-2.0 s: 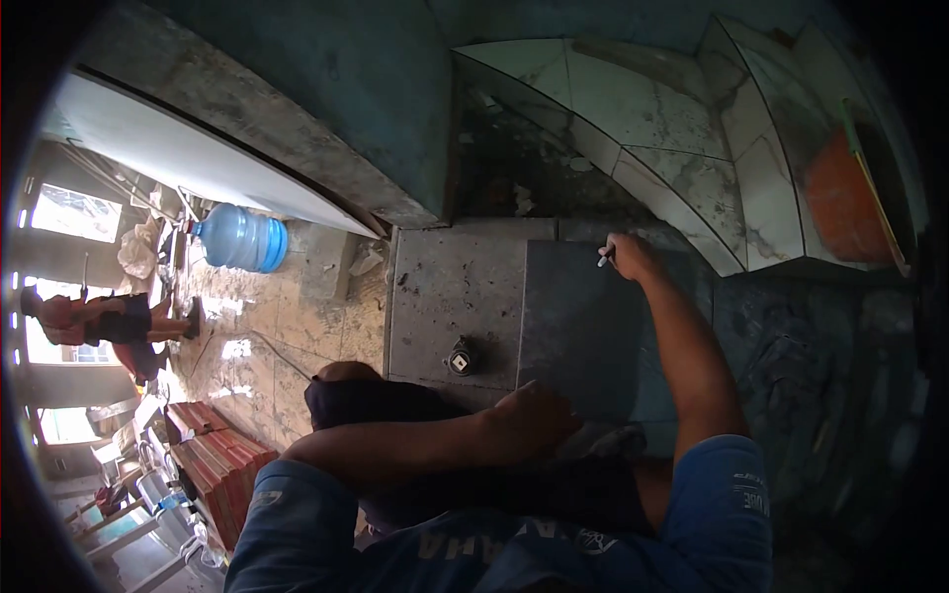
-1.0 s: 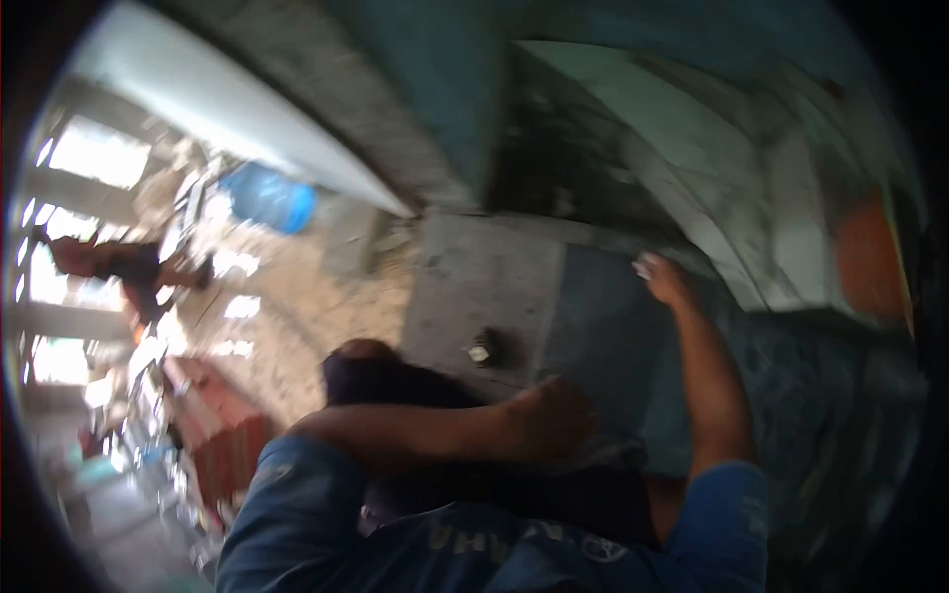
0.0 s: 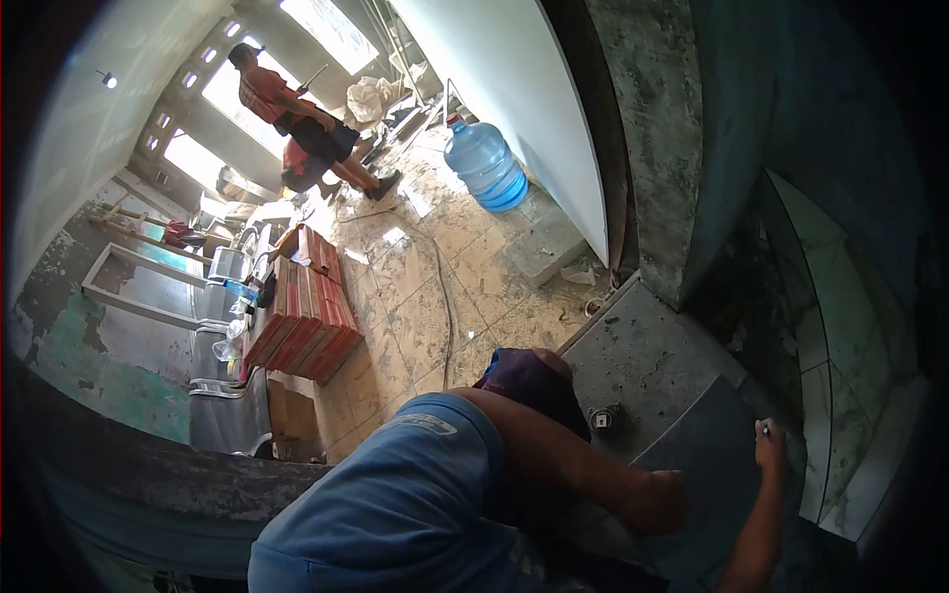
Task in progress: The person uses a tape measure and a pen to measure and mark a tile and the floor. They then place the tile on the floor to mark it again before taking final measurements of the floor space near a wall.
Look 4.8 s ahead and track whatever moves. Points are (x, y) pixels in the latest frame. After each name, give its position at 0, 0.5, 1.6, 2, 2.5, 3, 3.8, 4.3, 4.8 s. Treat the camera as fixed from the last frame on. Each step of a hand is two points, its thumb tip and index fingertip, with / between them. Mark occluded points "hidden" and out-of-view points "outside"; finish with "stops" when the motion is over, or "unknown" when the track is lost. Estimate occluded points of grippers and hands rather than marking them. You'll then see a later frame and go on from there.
black pen with white tip: (765, 428) (765, 432) (759, 434) (752, 442) (743, 447) (738, 454) (720, 469) (715, 466) (714, 475)
left hand: (635, 541)/(659, 516) (637, 537)/(660, 517) (653, 527)/(666, 519) (652, 528)/(665, 518) (652, 530)/(668, 517) (637, 536)/(659, 519) (642, 533)/(665, 511) (652, 525)/(670, 507) (683, 338)/(681, 277)
right hand: (760, 421)/(763, 431) (758, 423)/(762, 432) (754, 425)/(761, 431) (757, 441)/(760, 434) (757, 445)/(758, 435) (753, 441)/(751, 437) (732, 461)/(729, 455) (719, 473)/(718, 463) (715, 448)/(724, 433)

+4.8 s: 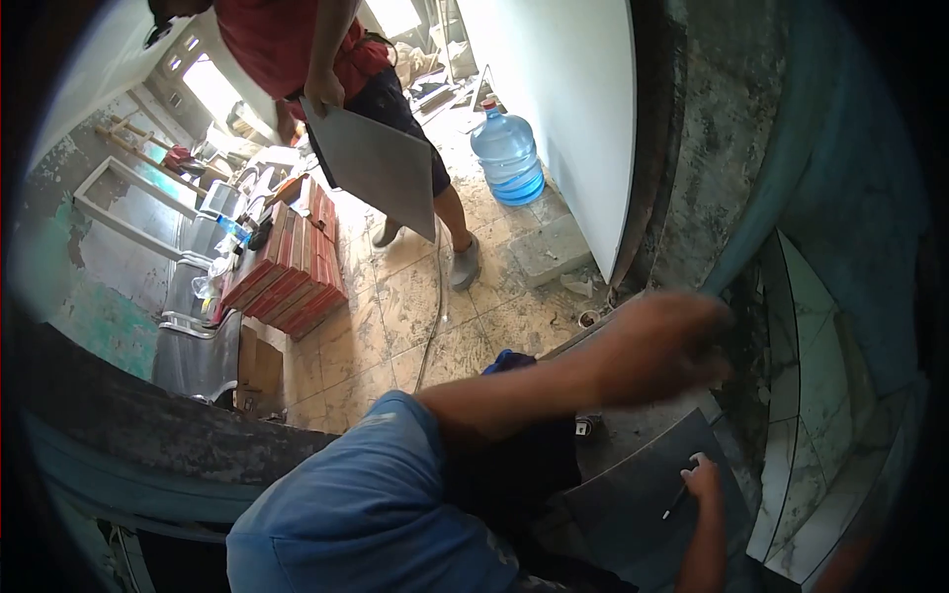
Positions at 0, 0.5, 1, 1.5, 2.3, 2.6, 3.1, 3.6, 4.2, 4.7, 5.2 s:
black pen with white tip: (678, 500) (675, 504) (677, 483) (685, 480) (761, 524) outside outside outside outside stops
dark grey square tile: (660, 511) (660, 511) (660, 511) (660, 511) (660, 511) (660, 511) (670, 512) (672, 517) stops
left hand: (715, 366)/(725, 314) (530, 389)/(532, 370) (515, 428)/(533, 418) (576, 440)/(593, 423) (650, 381)/(663, 372) (623, 425)/(632, 415) (622, 477)/(619, 451) (627, 481)/(627, 455) (619, 499)/(648, 465) (610, 505)/(648, 473) (613, 503)/(652, 472)
right hand: (683, 475)/(693, 462) (689, 480)/(700, 488) (671, 490)/(676, 499) (679, 489)/(684, 491) (754, 531)/(748, 533) outside outside outside (671, 581)/(662, 591) stops

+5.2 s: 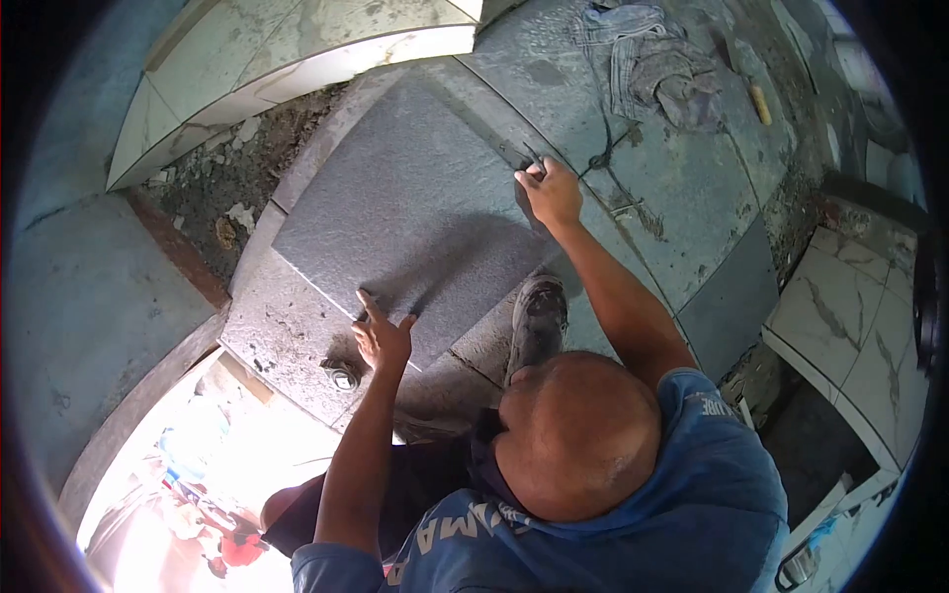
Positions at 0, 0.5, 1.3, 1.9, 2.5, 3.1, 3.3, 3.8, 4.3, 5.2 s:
black pen with white tip: (535, 160) (539, 163) (547, 201) (550, 192) (589, 180) (585, 189) (596, 192) (597, 204) (598, 199) (586, 196)
tape measure with yellow blade: (341, 375) (341, 375) (341, 375) (341, 375) (341, 375) (326, 351) (335, 352) (337, 355) (338, 353) (327, 321)
left hand: (409, 320)/(354, 291) (410, 321)/(353, 293) (407, 319)/(353, 295) (371, 307)/(344, 320) (345, 358)/(305, 376) (344, 344)/(316, 352) (356, 350)/(326, 354) (361, 351)/(328, 355) (363, 352)/(328, 355) (347, 325)/(330, 313)
right hand: (518, 174)/(534, 174) (517, 177)/(535, 177) (525, 210)/(547, 197) (522, 206)/(548, 196) (562, 187)/(590, 181) (579, 192)/(594, 184) (587, 192)/(602, 183) (593, 196)/(602, 188) (589, 196)/(600, 187) (571, 192)/(593, 181)

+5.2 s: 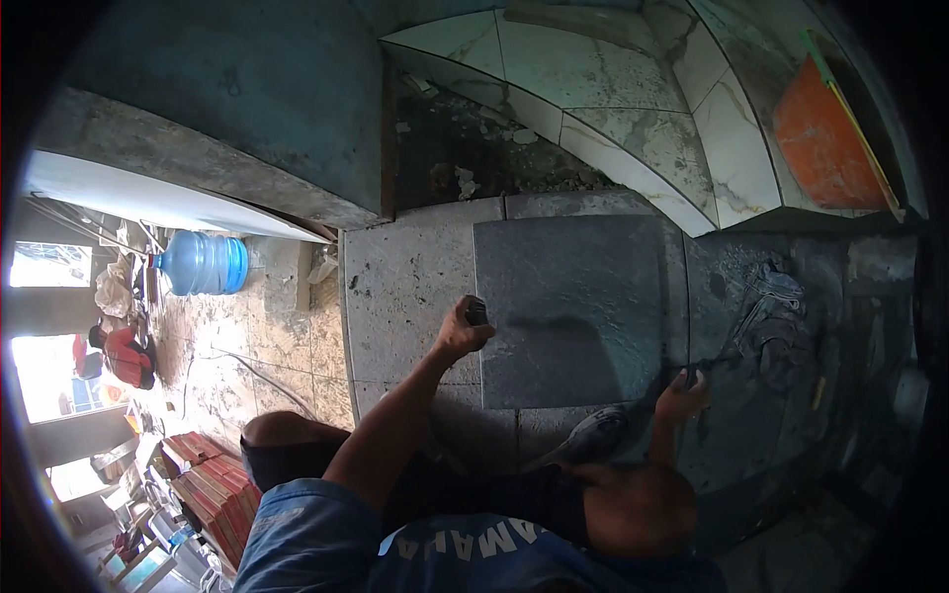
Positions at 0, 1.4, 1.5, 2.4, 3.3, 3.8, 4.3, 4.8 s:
black pen with white tip: (691, 378) (703, 224) (635, 203) (690, 401) (699, 320) (425, 58) hidden hidden
tape measure with yellow blade: (474, 313) (339, 369) (360, 378) (378, 358) (372, 395) (405, 356) (402, 270) (390, 328)
left hand: (490, 329)/(478, 309) (358, 370)/(362, 374) (366, 376)/(369, 384) (382, 333)/(385, 339) (370, 362)/(381, 370) (406, 329)/(412, 336) (405, 318)/(407, 329) (399, 322)/(404, 336)
right hand: (686, 369)/(700, 372) (714, 198)/(710, 196) (635, 175)/(638, 168) (695, 388)/(705, 384) (692, 317)/(700, 311) (406, 70)/(434, 63) (369, 83)/(390, 76) (400, 176)/(411, 181)

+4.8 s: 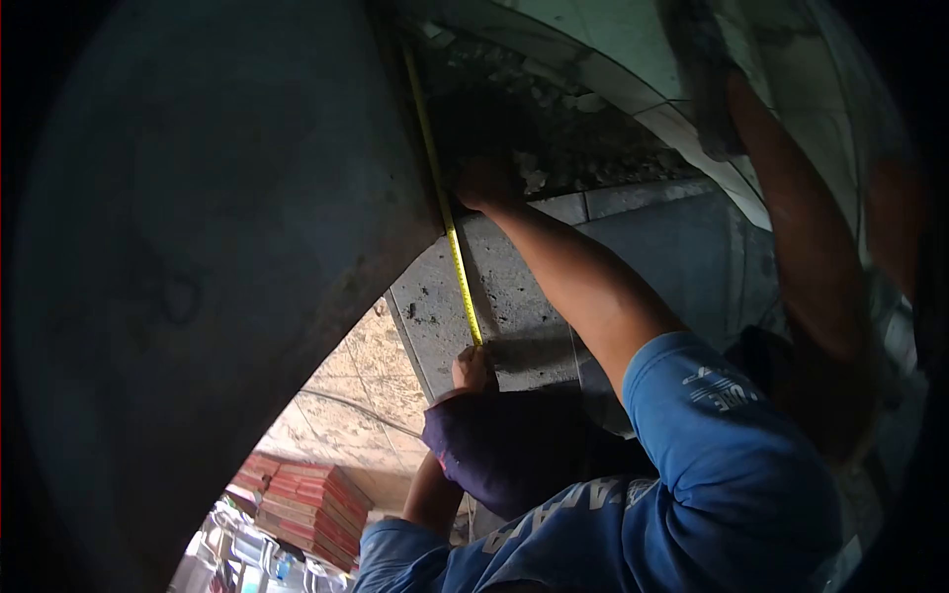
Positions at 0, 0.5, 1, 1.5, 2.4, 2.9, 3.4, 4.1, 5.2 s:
tape measure with yellow blade: (486, 371) (489, 364) (488, 360) (485, 358) (485, 359) (486, 357) (488, 356) (492, 353) (491, 346)
left hand: (480, 345)/(486, 356) (483, 340)/(489, 349) (482, 331)/(489, 341) (483, 330)/(490, 339) (481, 329)/(489, 340) (480, 327)/(482, 342) stops
right hand: (446, 178)/(458, 179) (440, 198)/(447, 195) (437, 188)/(443, 178) (439, 181)/(444, 175) (433, 186)/(439, 173) (439, 185)/(444, 173) (434, 188)/(444, 175) (433, 187)/(438, 178) (425, 143)/(427, 137)

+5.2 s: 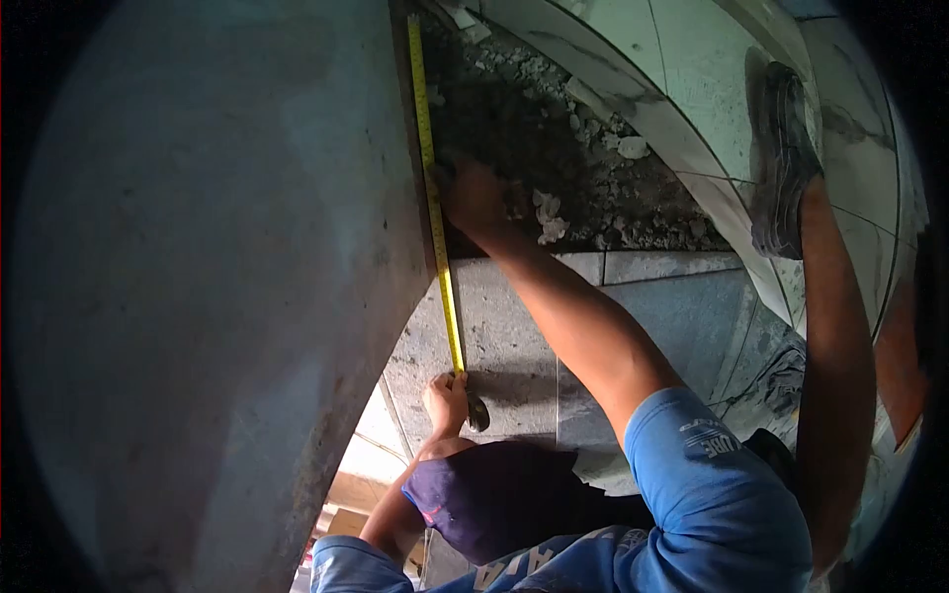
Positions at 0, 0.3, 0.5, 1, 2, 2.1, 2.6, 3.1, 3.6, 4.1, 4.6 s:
tape measure with yellow blade: (476, 412) (477, 409) (478, 407) (475, 404) (473, 399) stops
right hand: (433, 168)/(436, 157) (413, 52)/(435, 46) (417, 47)/(427, 48) (417, 36)/(428, 38) (407, 24)/(420, 30) (407, 26)/(422, 32) (410, 33)/(423, 33) (408, 32)/(422, 32) (413, 41)/(422, 39) (406, 29)/(424, 34) (410, 32)/(428, 30)

